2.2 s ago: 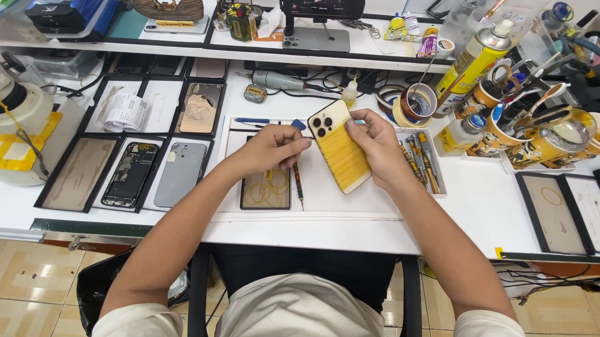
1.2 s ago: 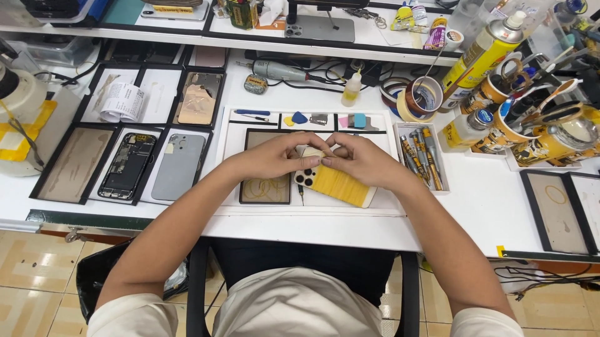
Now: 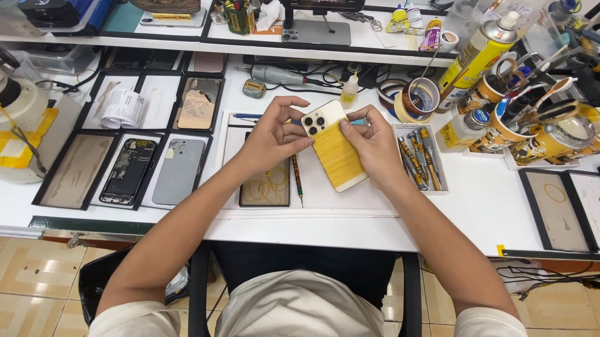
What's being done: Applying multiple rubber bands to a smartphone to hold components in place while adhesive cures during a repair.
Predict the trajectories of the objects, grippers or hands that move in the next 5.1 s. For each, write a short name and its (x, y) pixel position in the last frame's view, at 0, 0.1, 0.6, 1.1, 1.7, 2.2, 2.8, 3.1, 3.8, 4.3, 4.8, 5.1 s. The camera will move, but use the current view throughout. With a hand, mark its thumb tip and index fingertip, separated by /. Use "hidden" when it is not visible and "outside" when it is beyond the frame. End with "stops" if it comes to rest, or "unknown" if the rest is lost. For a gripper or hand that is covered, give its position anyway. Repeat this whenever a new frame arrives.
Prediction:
gold smartphone wrapped in rubber bands: (335, 146) (335, 145) (335, 142) (326, 147) (311, 143) (313, 147) (310, 140) (311, 132) (334, 130) (325, 133) (314, 168) (313, 171)
yellow rubber band: hidden hidden hidden hidden hidden hidden hidden hidden hidden (281, 163) (302, 126) (302, 128)
left hand: (311, 143)/(306, 105) (313, 144)/(308, 107) (314, 138)/(306, 106) (312, 136)/(311, 112) (299, 127)/(302, 108) (301, 129)/(305, 109) (298, 125)/(302, 105) (295, 117)/(294, 91) (278, 147)/(278, 132) (294, 156)/(295, 153) (294, 122)/(292, 101) (300, 128)/(300, 109)
right hand: (342, 121)/(345, 118) (343, 120)/(347, 117) (346, 118)/(349, 117) (331, 125)/(336, 121) outside outside outside (337, 98)/(341, 83) (341, 110)/(335, 113) (328, 115)/(325, 115) (306, 154)/(303, 149) (306, 158)/(308, 134)

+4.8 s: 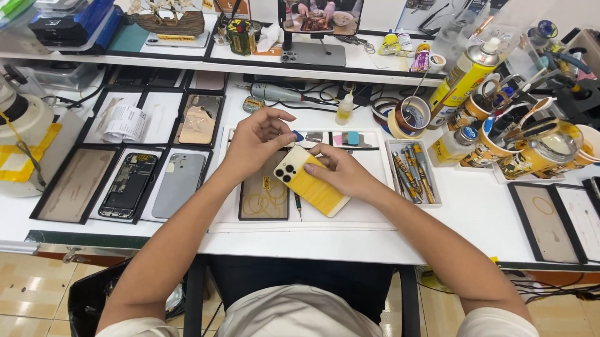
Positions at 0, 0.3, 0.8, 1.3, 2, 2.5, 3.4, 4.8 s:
gold smartphone wrapped in rubber bands: (313, 182) (313, 184) (314, 184) (323, 171) (345, 138) (343, 144) (327, 183) (334, 151)
yellow rubber band: (302, 140) (303, 143) (304, 145) (311, 139) (313, 121) (312, 129) (315, 148) (324, 126)
left hand: (295, 137)/(293, 117) (301, 143)/(300, 125) (302, 145)/(303, 133) (308, 145)/(307, 134) (306, 124)/(310, 120) (307, 122)/(305, 145) (315, 145)/(302, 163) (312, 142)/(309, 111)
right hand: (306, 167)/(302, 162) (306, 171)/(307, 148) (306, 172)/(302, 155) (320, 150)/(320, 137) (351, 118)/(354, 105) (346, 123)/(348, 114) (322, 169)/(317, 160) (339, 129)/(339, 119)

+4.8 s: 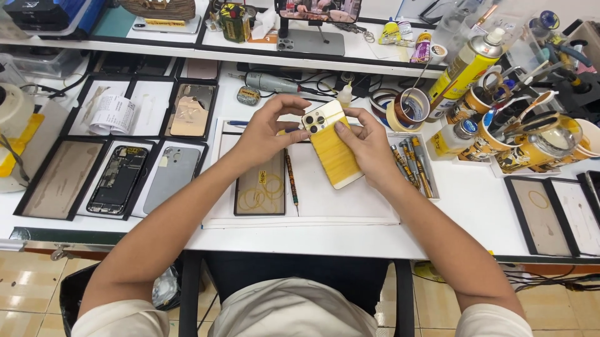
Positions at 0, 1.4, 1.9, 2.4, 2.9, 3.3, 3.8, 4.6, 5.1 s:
yellow rubber band: (322, 119) (330, 122) stops
left hand: (310, 135)/(307, 103) (307, 130)/(308, 123) (310, 128)/(313, 120) (312, 129)/(312, 116) (315, 131)/(314, 117) (312, 130)/(310, 123) stops
right hand: (338, 122)/(338, 112) (343, 123)/(353, 114) (343, 123)/(352, 114) (343, 124)/(356, 113) (345, 124)/(360, 115) (341, 126)/(356, 117) (346, 123)/(357, 115) (345, 122)/(360, 110) (345, 122)/(360, 110)

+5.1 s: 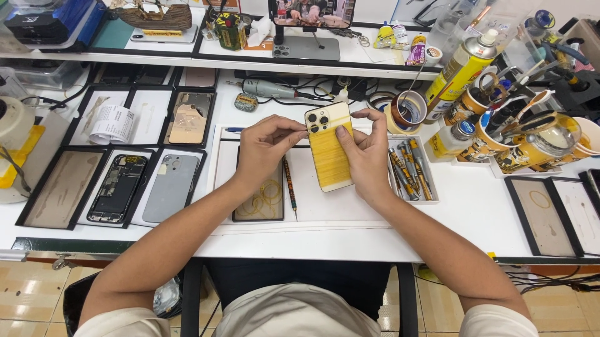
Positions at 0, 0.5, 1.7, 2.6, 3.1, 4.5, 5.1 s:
gold smartphone wrapped in rubber bands: (331, 147) (331, 147) (318, 178) (318, 181) (319, 184) (354, 137) (345, 143)
yellow rubber band: hidden hidden (270, 178) (274, 175) (294, 147) (314, 117) (309, 132)
left hand: (305, 131)/(304, 125) (304, 131)/(303, 125) (271, 177)/(275, 170) (276, 172)/(279, 168) (283, 153)/(287, 146) (298, 132)/(298, 131) (297, 135)/(299, 132)
right hand: (340, 126)/(355, 114) (340, 126)/(354, 114) (312, 155)/(308, 146) (310, 157)/(303, 151) (308, 161)/(300, 154) (363, 106)/(362, 104) (349, 115)/(352, 107)

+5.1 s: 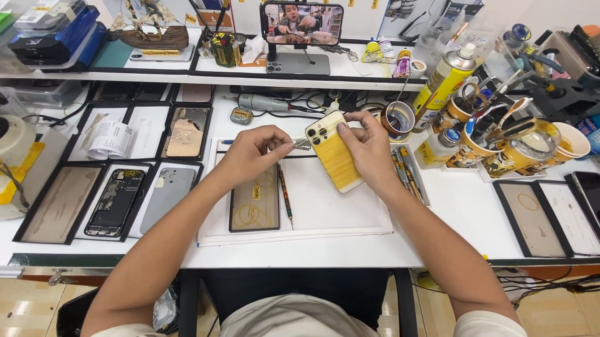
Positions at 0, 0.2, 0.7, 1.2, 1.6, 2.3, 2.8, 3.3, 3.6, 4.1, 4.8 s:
gold smartphone wrapped in rubber bands: (337, 152) (336, 155) (321, 211) (319, 177) (315, 164) stops
yellow rubber band: (302, 142) (302, 144) (300, 175) (306, 150) (304, 139) (309, 136) stops
left hand: (291, 145)/(293, 143) (292, 147)/(290, 153) (299, 168)/(293, 184) (298, 158)/(308, 143) (293, 153)/(293, 128) (292, 149)/(291, 128) (283, 146)/(286, 133) (285, 145)/(282, 130) (288, 150)/(288, 133) (288, 151)/(290, 137) (288, 148)/(287, 140)
right hand: (340, 126)/(342, 118) (345, 126)/(344, 119) (306, 194)/(300, 190) (314, 152)/(314, 142) (318, 143)/(319, 133) (322, 143)/(334, 129) stops

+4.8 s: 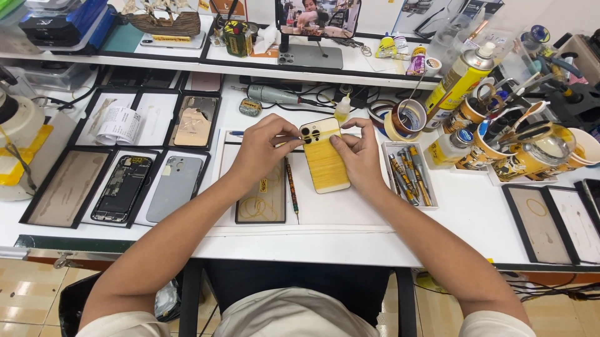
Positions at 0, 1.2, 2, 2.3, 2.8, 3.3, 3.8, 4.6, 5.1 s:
gold smartphone wrapped in rubber bands: (325, 155) (323, 158) (322, 159) (324, 159) (329, 155) (324, 158) (320, 160) (331, 161) (319, 178)
left hand: (299, 142)/(298, 134) (306, 143)/(304, 133) (303, 141)/(300, 140) (302, 141)/(299, 140) (308, 151)/(304, 119) (305, 146)/(303, 138) (306, 141)/(303, 139) (291, 135)/(284, 130) (278, 175)/(276, 174)
right hand: (334, 138)/(345, 127) (327, 144)/(341, 134) (327, 143)/(340, 137) (334, 139)/(347, 135) (339, 134)/(352, 124) (332, 139)/(346, 126) (328, 144)/(342, 128) (335, 135)/(336, 134) (317, 157)/(314, 150)

